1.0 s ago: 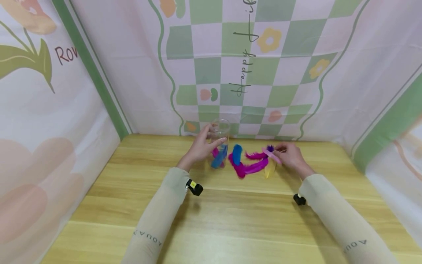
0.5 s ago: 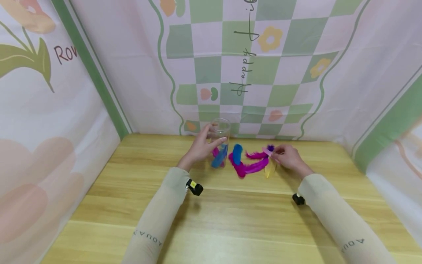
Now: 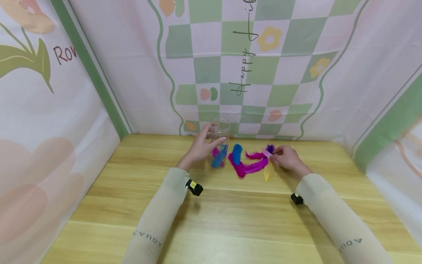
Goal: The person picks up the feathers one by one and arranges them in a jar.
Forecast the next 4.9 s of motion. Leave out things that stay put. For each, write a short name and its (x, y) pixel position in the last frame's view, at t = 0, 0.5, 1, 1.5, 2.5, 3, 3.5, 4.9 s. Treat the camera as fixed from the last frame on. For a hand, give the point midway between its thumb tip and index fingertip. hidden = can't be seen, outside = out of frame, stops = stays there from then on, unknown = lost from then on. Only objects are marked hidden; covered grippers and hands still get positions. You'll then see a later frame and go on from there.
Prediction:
light pink feather: (268, 154) (268, 155) (268, 153) (269, 152) (271, 151) (272, 150) (271, 148) (270, 144)
right hand: (280, 155) (279, 158) (279, 157) (280, 155) (279, 153) (281, 152) (280, 149) (278, 145)

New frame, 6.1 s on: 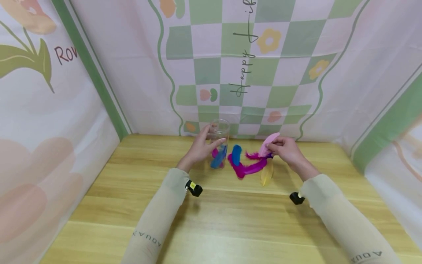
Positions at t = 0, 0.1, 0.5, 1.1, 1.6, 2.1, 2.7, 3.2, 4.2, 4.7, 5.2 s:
light pink feather: (267, 144) (267, 144) (267, 143) (267, 141) (266, 141) (265, 140) (263, 139) (262, 138) (260, 136) (258, 135) (256, 134)
right hand: (276, 145) (276, 145) (276, 144) (275, 143) (275, 142) (273, 141) (271, 141) (270, 140) (267, 138) (266, 136) (264, 135)

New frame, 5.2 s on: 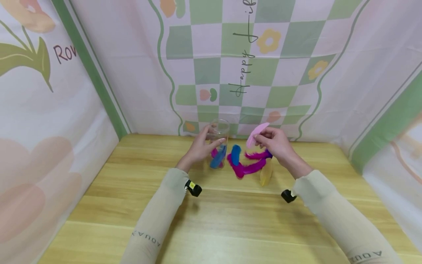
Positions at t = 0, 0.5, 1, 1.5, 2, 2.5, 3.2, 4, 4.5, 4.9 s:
light pink feather: (256, 133) (254, 131) (254, 130) (253, 128) (253, 126) (252, 124) (250, 120) (251, 116) stops
right hand: (263, 135) (261, 133) (261, 132) (260, 130) (260, 129) (258, 126) (256, 122) (258, 117) stops

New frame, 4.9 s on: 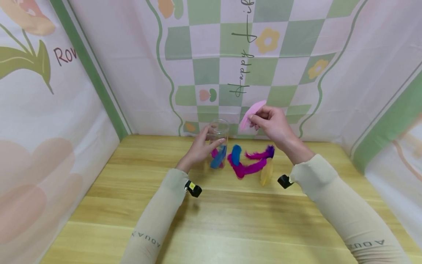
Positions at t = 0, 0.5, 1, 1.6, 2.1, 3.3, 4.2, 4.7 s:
light pink feather: (251, 114) (250, 114) (247, 112) (245, 113) (242, 113) (236, 111) (232, 112) (230, 113)
right hand: (257, 116) (256, 116) (253, 114) (252, 115) (248, 115) (242, 113) (238, 113) (236, 114)

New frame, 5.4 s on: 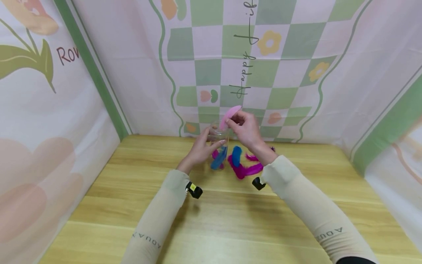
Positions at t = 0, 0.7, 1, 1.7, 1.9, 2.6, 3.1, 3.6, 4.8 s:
light pink feather: (228, 117) (226, 121) (225, 122) (220, 152) stops
right hand: (234, 119) (232, 125) (231, 126) (232, 126) (234, 126) (243, 129) (249, 132) (255, 134) (262, 147)

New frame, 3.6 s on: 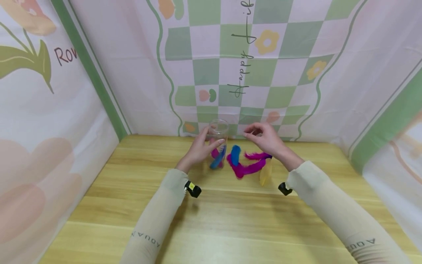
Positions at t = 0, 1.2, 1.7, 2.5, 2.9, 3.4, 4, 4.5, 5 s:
thin magenta feather: (255, 156) (255, 156) (255, 156) (255, 156) (249, 156) (249, 157) (251, 157) (255, 152) (254, 145)
right hand: (253, 133) (261, 146) (261, 152) (261, 158) (261, 157) (262, 158) (262, 157) (262, 151) (262, 143)

